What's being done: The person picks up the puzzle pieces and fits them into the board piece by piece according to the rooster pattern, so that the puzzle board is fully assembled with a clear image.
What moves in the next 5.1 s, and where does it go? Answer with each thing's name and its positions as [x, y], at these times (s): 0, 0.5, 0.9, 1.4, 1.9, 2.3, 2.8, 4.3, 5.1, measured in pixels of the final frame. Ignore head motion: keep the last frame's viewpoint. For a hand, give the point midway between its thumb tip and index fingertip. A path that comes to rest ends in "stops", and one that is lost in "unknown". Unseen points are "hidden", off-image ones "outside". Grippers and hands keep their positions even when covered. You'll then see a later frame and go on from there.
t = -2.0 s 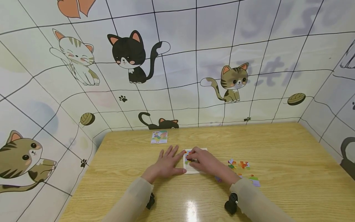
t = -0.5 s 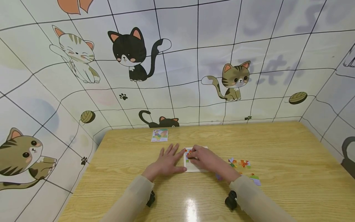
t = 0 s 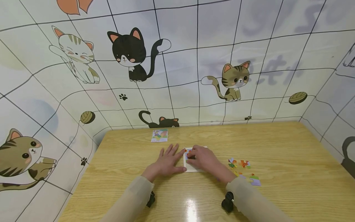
green and lilac rooster body puzzle piece: [232, 163] [232, 163] [232, 163] [232, 163] [233, 162] [232, 161] [225, 155] [195, 157] [196, 157]
right hand: [189, 161] [205, 156] [229, 155] [234, 160] [234, 163] [235, 162] [227, 153] [198, 155] [198, 156]

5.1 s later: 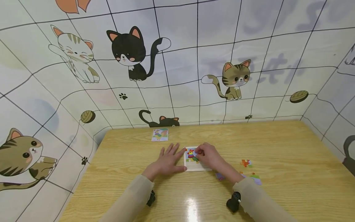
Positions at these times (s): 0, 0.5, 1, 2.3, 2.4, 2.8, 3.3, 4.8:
orange rooster tail puzzle piece: [247, 163] [247, 163] hidden [246, 163] [246, 162] [238, 161] [216, 157] [201, 157]
right hand: [199, 155] [199, 153] [227, 150] [246, 164] [246, 164] [240, 162] [219, 157] [204, 155]

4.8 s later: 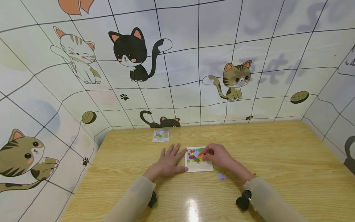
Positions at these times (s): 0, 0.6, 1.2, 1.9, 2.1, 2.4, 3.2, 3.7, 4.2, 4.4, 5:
lilac and pink corner puzzle piece: [222, 176] [222, 176] [222, 176] [222, 176] [222, 176] [222, 175] [220, 174] [205, 169] [192, 164] stops
right hand: [205, 156] [205, 157] [205, 158] [217, 161] [221, 169] [223, 175] [223, 174] [207, 167] [196, 162] stops

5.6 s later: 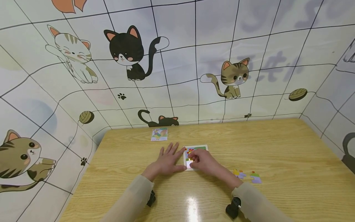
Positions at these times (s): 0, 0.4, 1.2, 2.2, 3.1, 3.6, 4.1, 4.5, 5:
yellow and lilac rooster feet puzzle piece: [239, 174] [239, 174] [239, 174] [239, 174] [239, 174] [230, 170] [208, 163] [196, 163] [195, 163]
right hand: [192, 163] [191, 162] [192, 163] [241, 172] [238, 175] [231, 172] [210, 164] [198, 163] [198, 163]

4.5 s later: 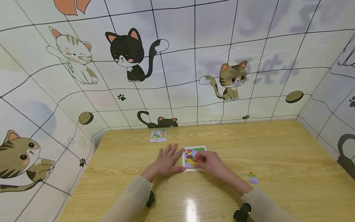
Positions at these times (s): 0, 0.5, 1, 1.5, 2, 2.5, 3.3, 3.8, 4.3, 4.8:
right hand: [197, 163] [197, 164] [197, 164] [197, 165] [197, 165] [197, 165] [201, 168] [228, 164] [254, 175] [253, 177]

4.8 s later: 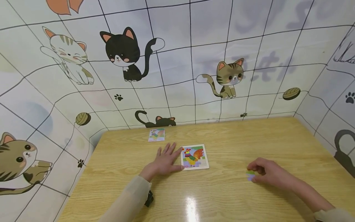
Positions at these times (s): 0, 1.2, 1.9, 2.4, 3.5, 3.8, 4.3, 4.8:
lilac and lime corner puzzle piece: [251, 175] [213, 167] [202, 162] [201, 163] [201, 163] [201, 163] [202, 163] [204, 163]
right hand: [251, 175] [216, 164] [204, 160] [204, 160] [204, 162] [204, 162] [205, 162] [208, 163]

